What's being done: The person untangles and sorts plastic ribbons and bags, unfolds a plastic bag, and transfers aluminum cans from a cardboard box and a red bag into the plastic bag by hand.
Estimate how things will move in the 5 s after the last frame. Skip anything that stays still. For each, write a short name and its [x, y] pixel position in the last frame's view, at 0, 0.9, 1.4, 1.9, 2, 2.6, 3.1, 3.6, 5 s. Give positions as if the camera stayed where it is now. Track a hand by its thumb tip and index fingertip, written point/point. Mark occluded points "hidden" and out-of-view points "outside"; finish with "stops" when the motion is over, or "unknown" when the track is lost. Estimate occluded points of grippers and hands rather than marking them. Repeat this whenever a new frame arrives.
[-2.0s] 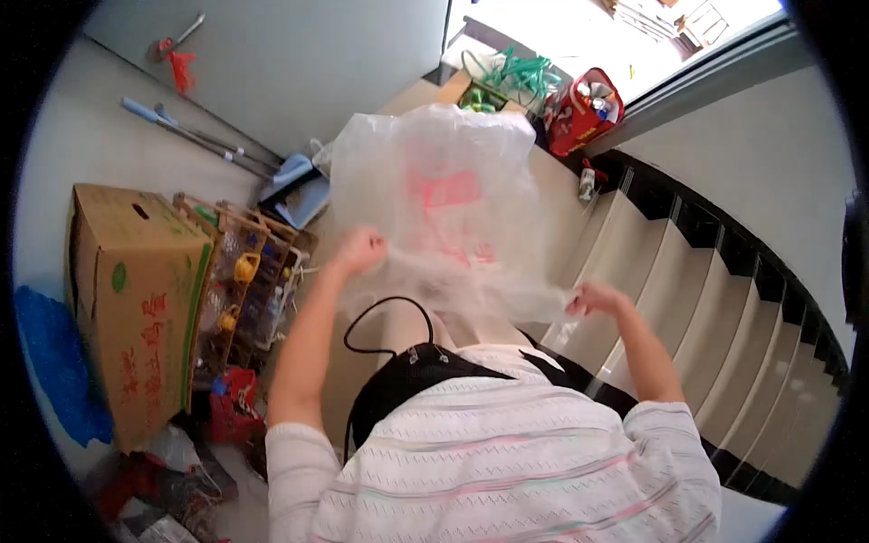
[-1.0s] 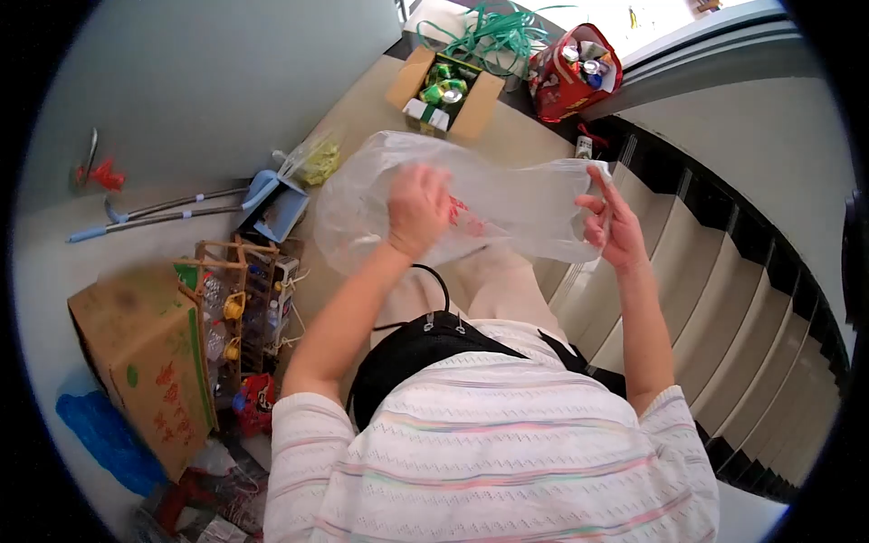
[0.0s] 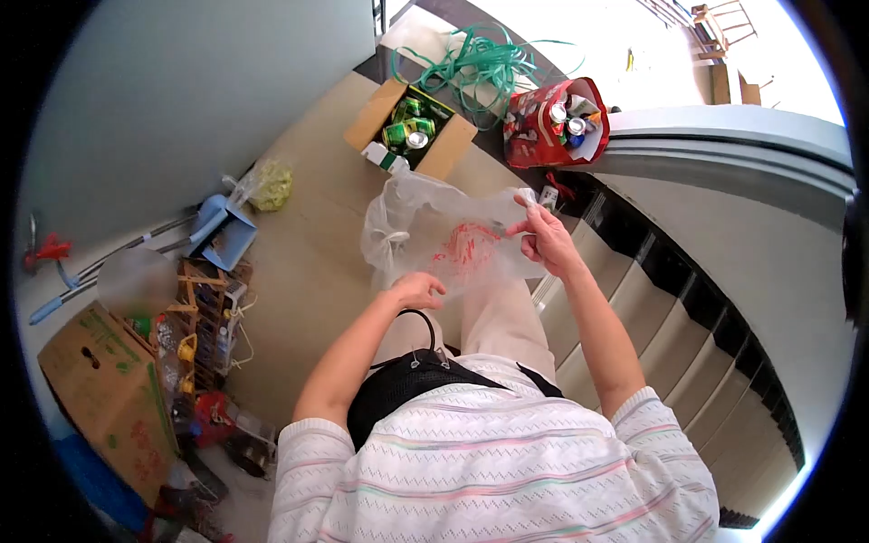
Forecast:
translucent plastic bag with red print: [455, 233] [473, 215] [480, 202] [489, 191] [493, 191] [491, 186] stops
green aluminum can: [417, 140] [417, 140] [417, 140] [426, 138] [424, 140] [484, 193] [502, 182] hidden hidden
green aluminum can: [403, 132] [403, 132] [403, 132] [403, 132] [403, 132] [403, 132] [405, 116] [500, 201] hidden
left hand: [438, 306]/[442, 291] [438, 282]/[434, 279] [440, 264]/[436, 259] [424, 148]/[425, 131] [424, 150]/[422, 133] [472, 198]/[464, 180] [401, 129]/[389, 122] [500, 199]/[503, 194] [546, 196]/[547, 196]
right hand: [534, 206]/[519, 199] [504, 187]/[495, 184] [500, 176]/[490, 174] [520, 161]/[509, 158] [522, 161]/[511, 157] [520, 156]/[509, 153] [522, 157]/[511, 153] [533, 154]/[522, 146] [498, 206]/[493, 208]

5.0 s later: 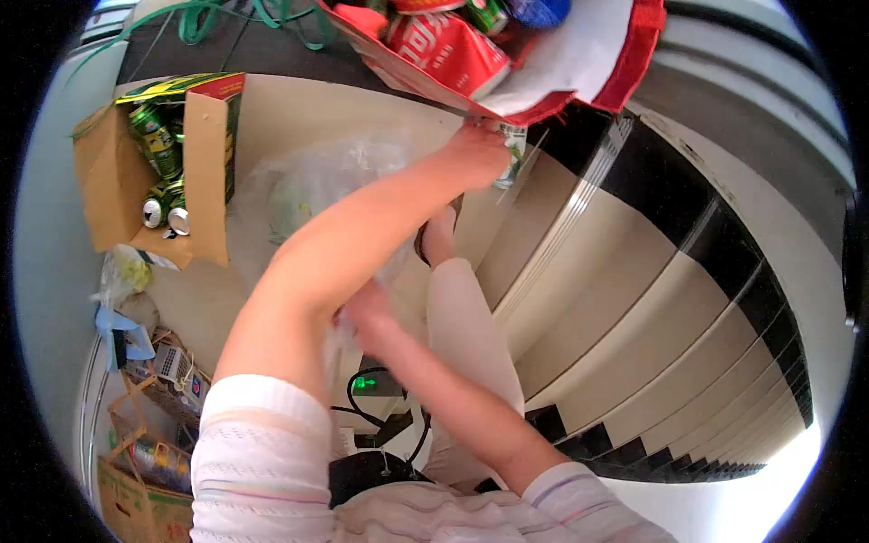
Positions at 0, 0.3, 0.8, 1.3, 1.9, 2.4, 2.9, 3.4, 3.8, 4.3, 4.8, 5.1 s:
translucent plastic bag with red print: [310, 204] [341, 224] [313, 204] [317, 246] [249, 249] [270, 240] [246, 264] [228, 277] [231, 271] [232, 257] [224, 262] [229, 255]
white aluminum can: [511, 156] [513, 134] [473, 136] [203, 287] [263, 263] [275, 255] [335, 220] [210, 250] [210, 250] hidden hidden hidden
green aluminum can: [179, 217] [179, 217] [179, 217] [179, 217] [179, 217] [179, 217] [179, 217] [179, 217] [180, 207] [181, 273] [233, 226] [233, 226]
left hand: [485, 164]/[491, 158] [511, 169]/[520, 154] [453, 135]/[456, 126] [236, 279]/[235, 244] [267, 302]/[264, 264] [275, 264]/[273, 243] [339, 248]/[316, 223] [192, 270]/[190, 256] [187, 213]/[186, 202] [181, 289]/[183, 259] [173, 154]/[130, 150] [165, 148]/[146, 152]
right hand: [332, 279]/[328, 275] [340, 362]/[335, 343] [332, 329]/[325, 306] [340, 228]/[331, 222] [289, 245]/[295, 210] [318, 255]/[307, 232] [346, 246]/[346, 235] [330, 266]/[351, 261] [319, 276]/[328, 258] [312, 263]/[316, 249] [311, 272]/[324, 275] [317, 274]/[325, 278]

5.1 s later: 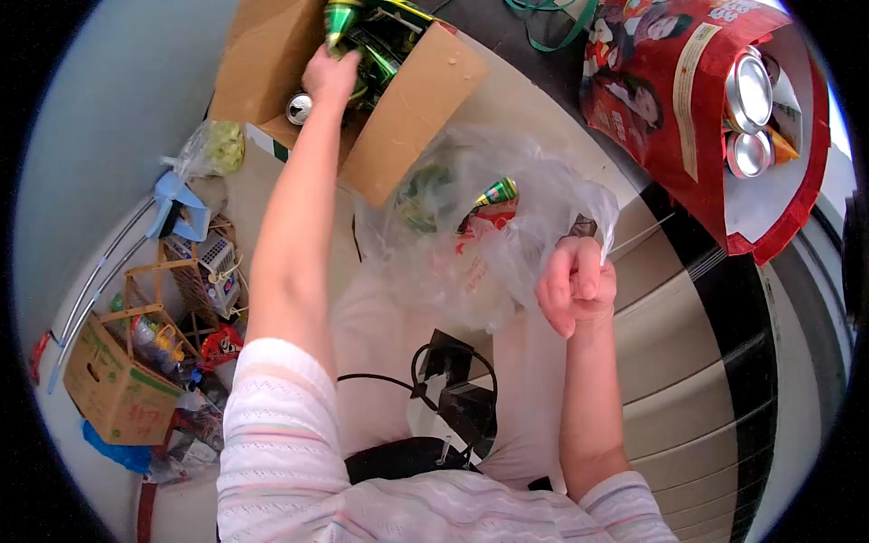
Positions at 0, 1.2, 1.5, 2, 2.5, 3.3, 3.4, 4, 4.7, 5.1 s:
translucent plastic bag with red print: [482, 224] [488, 236] [503, 230] [478, 224] [465, 217] [483, 181] [480, 175] [479, 201] [469, 207] [476, 183]
green aluminum can: [339, 24] [481, 202] [495, 194] [473, 187] [473, 187] [473, 187] [473, 187] hidden hidden hidden
green aluminum can: [300, 109] [300, 109] [300, 109] [300, 109] [316, 99] [511, 240] [500, 228] [490, 177] [472, 162] [472, 162]
green aluminum can: hidden [364, 47] [364, 47] [364, 47] [364, 47] [364, 47] [364, 47] [364, 47] [330, 59] [496, 203]
left hand: [359, 55]/[327, 46] [425, 244]/[421, 223] [491, 197]/[482, 166] [404, 163]/[418, 153] [310, 96]/[297, 69] [466, 266]/[488, 221] [454, 240]/[472, 196] [484, 207]/[469, 162] [331, 74]/[328, 62] [467, 235]/[478, 192]
right hand: [585, 290]/[592, 297] [613, 286]/[627, 304] [594, 286]/[614, 299] [575, 280]/[604, 292] [560, 270]/[568, 261] [564, 194]/[533, 199] [543, 201]/[513, 205] [559, 209]/[525, 231] [560, 209]/[523, 220] [515, 212]/[509, 196]

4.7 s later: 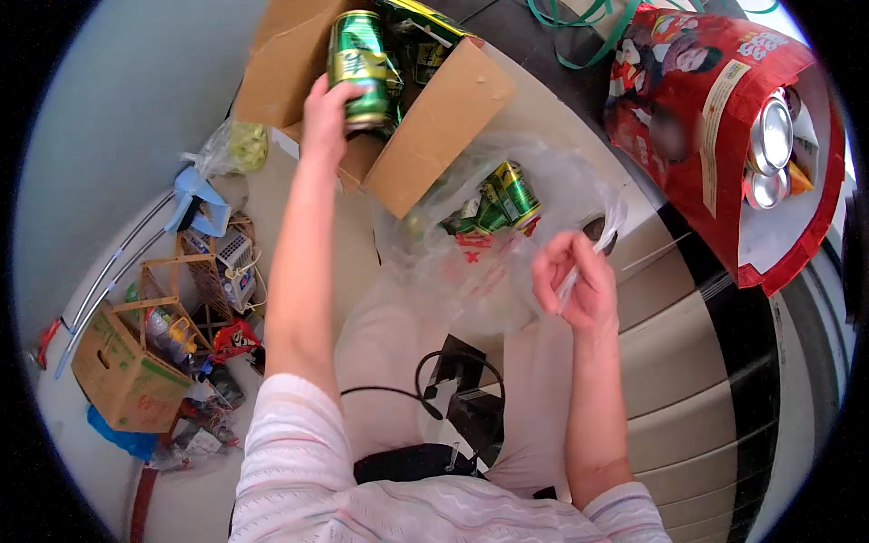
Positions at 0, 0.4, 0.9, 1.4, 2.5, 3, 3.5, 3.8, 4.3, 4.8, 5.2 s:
translucent plastic bag with red print: [496, 231] [502, 206] [502, 202] [494, 210] [484, 240] [481, 232] [503, 190] [477, 217] [490, 224] [497, 218] [505, 191]
green aluminum can: [360, 71] [522, 229] [490, 249] [468, 242] [460, 221] [460, 221] [460, 221] [460, 221] [460, 221] [460, 221] hidden
green aluminum can: [378, 104] [378, 104] [378, 104] [378, 104] [378, 104] [359, 96] [479, 246] [486, 236] [505, 179] stops
green aluminum can: hidden [399, 66] [399, 66] [399, 66] [399, 66] [399, 66] [399, 66] [399, 66] [399, 66] [388, 72] [457, 263]
left hand: [361, 86]/[357, 72] [492, 258]/[504, 214] [476, 253]/[478, 240] [451, 236]/[453, 206] [413, 204]/[417, 185] [363, 98]/[348, 96] [451, 242]/[458, 211] [480, 240]/[473, 217] [429, 129]/[418, 110] [382, 71]/[377, 71] [435, 252]/[458, 231]
right hand: [582, 237]/[547, 246] [539, 238]/[534, 219] [504, 259]/[522, 215] [482, 283]/[507, 232] [611, 243]/[582, 247] [592, 242]/[556, 235] [546, 218]/[525, 208] [493, 248]/[510, 225] [569, 231]/[540, 240] [580, 232]/[546, 230] [532, 233]/[513, 213]

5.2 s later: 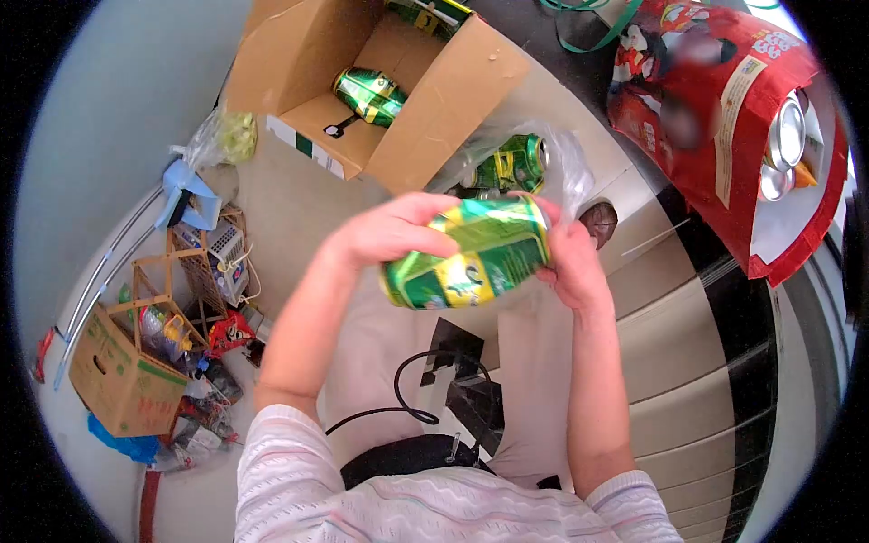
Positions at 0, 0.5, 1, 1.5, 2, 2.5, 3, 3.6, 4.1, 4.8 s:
translucent plastic bag with red print: [516, 176] [497, 197] [502, 218] [511, 237] [502, 219] [490, 212] [493, 186] [518, 185] [509, 213] [522, 205]
green aluminum can: [468, 252] [504, 208] [496, 215] [487, 241] hidden hidden hidden hidden hidden hidden
green aluminum can: [371, 96] [371, 96] [371, 96] [371, 96] [381, 92] [388, 78] [443, 241] [466, 259] [521, 237] hidden
left hand: [445, 241]/[468, 218] [481, 223]/[464, 190] [478, 236]/[455, 203] [461, 260]/[465, 228] [381, 85]/[369, 94] [382, 65]/[374, 71] [469, 259]/[460, 228] [480, 236]/[477, 196] [519, 241]/[508, 209] [411, 41]/[411, 24]
right hand: [546, 220]/[524, 199] [518, 226]/[554, 196] [593, 213]/[568, 210] [664, 305]/[626, 314] [626, 292]/[584, 308] [602, 279]/[557, 276] [497, 243]/[507, 193] [534, 213]/[492, 227] [608, 217]/[573, 234] [621, 311]/[575, 316]

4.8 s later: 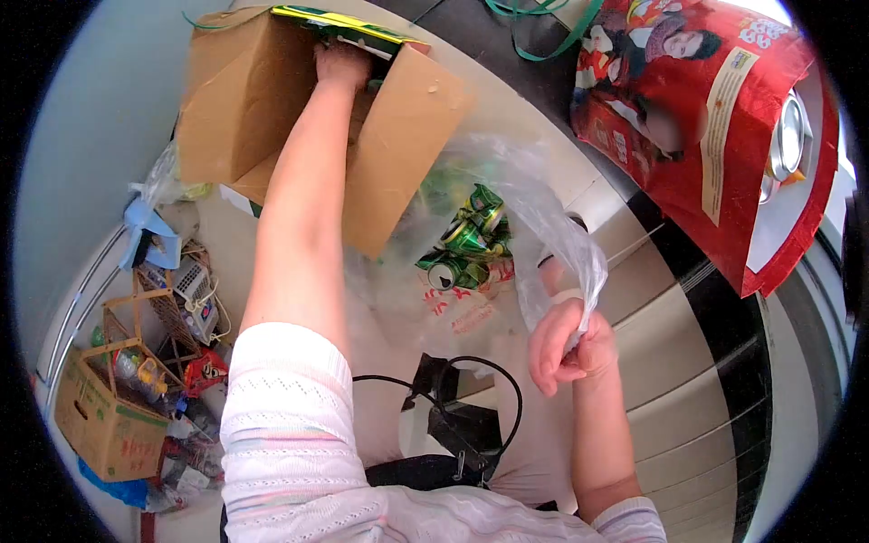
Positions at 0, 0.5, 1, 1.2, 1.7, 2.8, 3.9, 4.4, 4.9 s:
translucent plastic bag with red print: [475, 244] [453, 252] [485, 206] [487, 208] [459, 230] [457, 293] [423, 276] [455, 310] [473, 315]
small open cardboard beer box: [326, 119] [326, 119] [326, 119] [326, 119] [326, 119] [326, 119] [272, 136] [287, 138] hidden
green aluminum can: [350, 57] [297, 124] [460, 279] [451, 290] [479, 315] [468, 256] hidden hidden hidden
left hand: [358, 61]/[359, 43] [303, 135]/[300, 112] [434, 311]/[417, 252] [433, 315]/[426, 254] [471, 341]/[468, 278] [423, 263]/[421, 247] [285, 224]/[289, 218] [273, 254]/[273, 243] unknown
right hand: [597, 356]/[544, 364] [552, 273]/[503, 239] [510, 246]/[502, 230] [522, 240]/[493, 247] [541, 254]/[480, 262] [598, 313]/[550, 333] [500, 376]/[500, 375] [528, 457]/[534, 450] [552, 446]/[555, 443]

